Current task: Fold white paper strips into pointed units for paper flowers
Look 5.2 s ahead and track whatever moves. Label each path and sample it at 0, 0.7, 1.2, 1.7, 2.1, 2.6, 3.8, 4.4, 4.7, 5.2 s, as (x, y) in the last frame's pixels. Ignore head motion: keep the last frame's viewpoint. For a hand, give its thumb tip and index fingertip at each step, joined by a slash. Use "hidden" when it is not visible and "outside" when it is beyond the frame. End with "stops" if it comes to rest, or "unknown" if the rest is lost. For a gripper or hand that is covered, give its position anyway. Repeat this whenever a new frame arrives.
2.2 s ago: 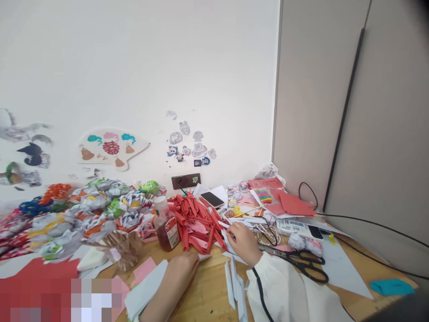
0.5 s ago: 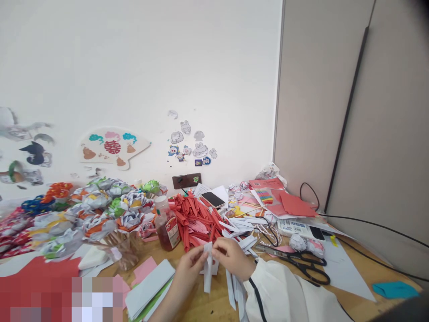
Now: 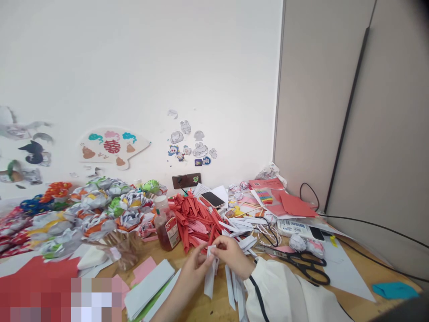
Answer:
white paper strip: (210, 272) (213, 272) (214, 271) (215, 272) (213, 273) (213, 272) (216, 259) (213, 247) (217, 244) (218, 245)
left hand: (213, 255)/(215, 249) (217, 262)/(217, 270) (218, 262)/(217, 267) stops
right hand: (211, 249)/(212, 249) (210, 249)/(216, 249) (211, 249)/(214, 247) (211, 249)/(216, 251) (213, 247)/(213, 251) (213, 245)/(216, 252) (219, 237)/(222, 244) (211, 248)/(212, 251) stops

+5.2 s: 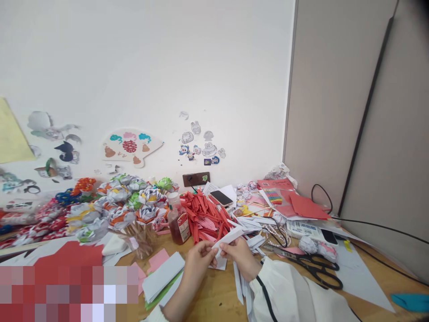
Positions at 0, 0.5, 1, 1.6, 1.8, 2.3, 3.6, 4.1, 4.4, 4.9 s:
white paper strip: (227, 241) (227, 240) (229, 240) (229, 242) (229, 242) (229, 242) (226, 242) (222, 251) (222, 256) (219, 265)
left hand: (220, 248)/(217, 248) (219, 248)/(216, 253) (219, 248)/(218, 255) (219, 251)/(218, 255) (219, 251)/(218, 256) (220, 249)/(220, 255) (224, 252)/(216, 256) (226, 260)/(221, 262) (228, 263)/(221, 265) (230, 263)/(224, 266)
right hand: (220, 243)/(221, 245) (220, 245)/(219, 247) (220, 243)/(219, 247) (219, 248)/(220, 250) (218, 247)/(220, 249) (220, 244)/(222, 249) (217, 249)/(219, 254) (219, 245)/(221, 256) (224, 237)/(227, 254) (222, 240)/(228, 254)

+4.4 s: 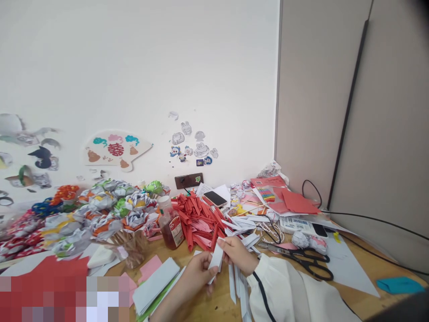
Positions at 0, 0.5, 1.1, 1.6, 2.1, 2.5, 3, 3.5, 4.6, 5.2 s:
white paper strip: (217, 259) (214, 268) (209, 266) (211, 272) (220, 270) (220, 272) (220, 271) (220, 274) (219, 268) (213, 237)
left hand: (222, 266)/(216, 268) (224, 266)/(219, 269) (217, 254)/(214, 258) (216, 253)/(216, 260) (213, 251)/(209, 259) (212, 250)/(208, 260) (212, 248)/(210, 257) (213, 251)/(212, 261) (210, 254)/(211, 263) (207, 246)/(208, 252)
right hand: (218, 239)/(221, 256) (217, 242)/(222, 256) (217, 240)/(216, 248) (216, 247)/(214, 250) (215, 251)/(214, 249) (215, 252)/(211, 255) (214, 254)/(211, 258) (213, 253)/(214, 254) (215, 251)/(213, 250) (212, 258)/(208, 254)

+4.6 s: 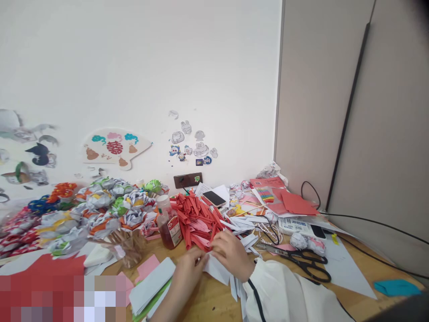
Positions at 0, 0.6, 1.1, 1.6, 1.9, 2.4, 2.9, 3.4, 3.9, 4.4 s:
white paper strip: (217, 268) (211, 238) (209, 235) (211, 237) (211, 237) (210, 238) (213, 241) (213, 244) (210, 258) (212, 265)
left hand: (208, 254)/(209, 263) (206, 247)/(206, 253) (209, 250)/(207, 256) (211, 251)/(208, 263) (212, 252)/(208, 263) (212, 251)/(207, 260) (211, 251)/(209, 260) (214, 254)/(210, 262) (208, 247)/(207, 251) (211, 253)/(210, 258)
right hand: (213, 252)/(211, 251) (210, 259)/(206, 254) (210, 252)/(213, 253) (213, 250)/(213, 250) (213, 252)/(213, 250) (214, 250)/(211, 245) (214, 256)/(211, 247) (216, 252)/(214, 240) (215, 258)/(211, 232) (215, 250)/(213, 250)

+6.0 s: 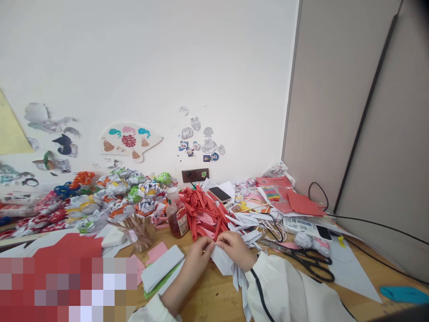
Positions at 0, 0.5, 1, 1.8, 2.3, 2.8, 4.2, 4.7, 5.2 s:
white paper strip: (222, 259) (220, 253) (217, 230) (211, 229) (213, 230) (215, 230) (219, 240) (216, 242) (216, 238)
left hand: (216, 243)/(215, 250) (215, 243)/(216, 250) (211, 238)/(209, 237) (214, 238)/(209, 247) (217, 240)/(215, 246) (219, 245)/(216, 247) (213, 242)/(211, 251) (212, 237)/(209, 246) (210, 236)/(209, 233)
right hand: (218, 242)/(217, 246) (218, 241)/(217, 243) (215, 248)/(208, 246) (215, 245)/(216, 247) (216, 243)/(215, 241) (219, 242)/(217, 237) (228, 228)/(224, 227) (223, 235)/(223, 238) (225, 233)/(222, 229)

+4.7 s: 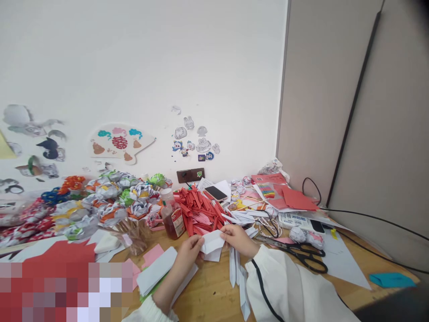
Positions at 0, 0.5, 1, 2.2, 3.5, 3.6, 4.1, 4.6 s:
white paper strip: (212, 241) (212, 238) (212, 241) (216, 250) stops
left hand: (208, 237)/(206, 246) (206, 236)/(206, 233) (205, 236)/(205, 237) (213, 245)/(212, 250) (216, 248)/(214, 253) stops
right hand: (219, 235)/(219, 238) (221, 232)/(218, 229) (220, 233)/(218, 234) (216, 244)/(216, 245) (219, 244)/(214, 244) (218, 244)/(213, 245) (215, 249)/(215, 252) (220, 243)/(220, 248)

